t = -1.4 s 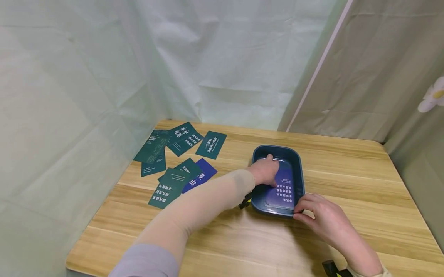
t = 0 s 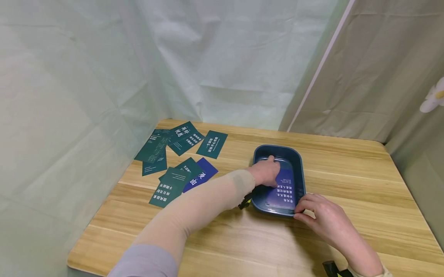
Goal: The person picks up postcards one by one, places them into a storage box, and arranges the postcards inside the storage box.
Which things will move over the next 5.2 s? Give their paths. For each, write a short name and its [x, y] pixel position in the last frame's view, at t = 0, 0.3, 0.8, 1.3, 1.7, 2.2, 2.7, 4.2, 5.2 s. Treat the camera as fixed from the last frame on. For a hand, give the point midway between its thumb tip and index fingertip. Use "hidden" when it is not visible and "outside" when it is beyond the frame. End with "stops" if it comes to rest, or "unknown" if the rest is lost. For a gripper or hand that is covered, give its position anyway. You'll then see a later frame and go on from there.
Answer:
left hand: [271, 177] [271, 178] [273, 172] [263, 155] [226, 164] [188, 187] [163, 188] [162, 185] [158, 178]

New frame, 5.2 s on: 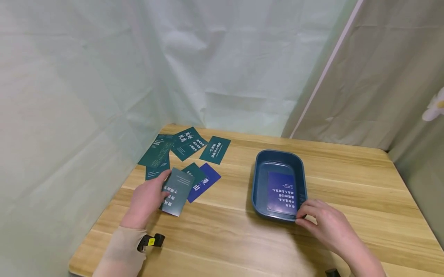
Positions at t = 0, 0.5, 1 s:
green postcard with three lines of large white text: [176, 192] [179, 189] [195, 178]
left hand: [161, 182] [167, 178] [183, 166]

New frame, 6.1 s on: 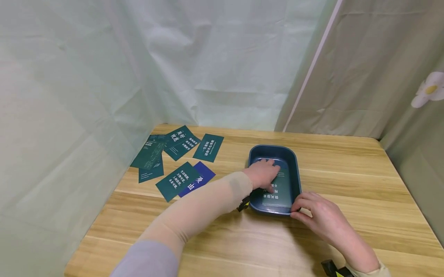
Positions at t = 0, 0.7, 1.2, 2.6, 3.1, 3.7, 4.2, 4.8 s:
left hand: [270, 181] [271, 180] [262, 161] [185, 169] [176, 173] stops

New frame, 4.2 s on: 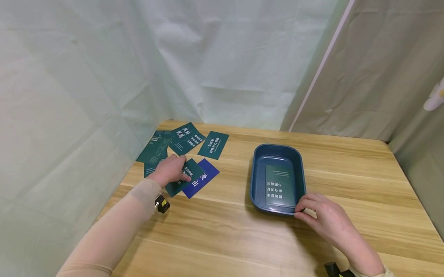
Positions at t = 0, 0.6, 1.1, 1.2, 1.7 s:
left hand: [180, 170] [180, 171] [184, 167] [184, 167] [184, 162]

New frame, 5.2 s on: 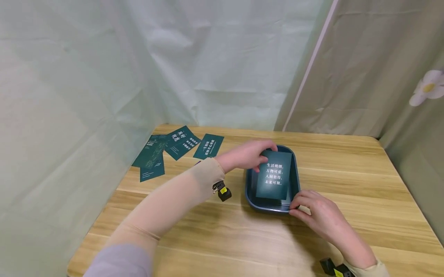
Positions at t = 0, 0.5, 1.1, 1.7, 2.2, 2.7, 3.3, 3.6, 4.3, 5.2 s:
green postcard with four lines of white text: [274, 175] [276, 180] [276, 182] stops
left hand: [266, 157] [266, 164] [263, 163] [263, 164] [270, 173] [271, 181] [270, 181] [270, 181] [269, 167] [224, 159]

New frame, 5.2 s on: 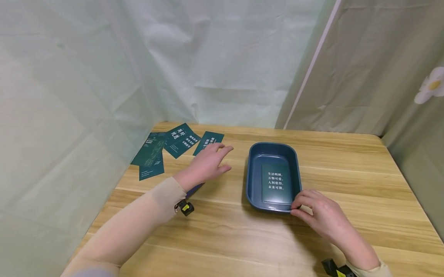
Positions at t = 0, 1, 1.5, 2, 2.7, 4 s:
blue postcard with four large white characters: [194, 189] [193, 179] stops
left hand: [224, 157] [192, 169] [193, 169] [192, 169] [194, 166] [199, 168]

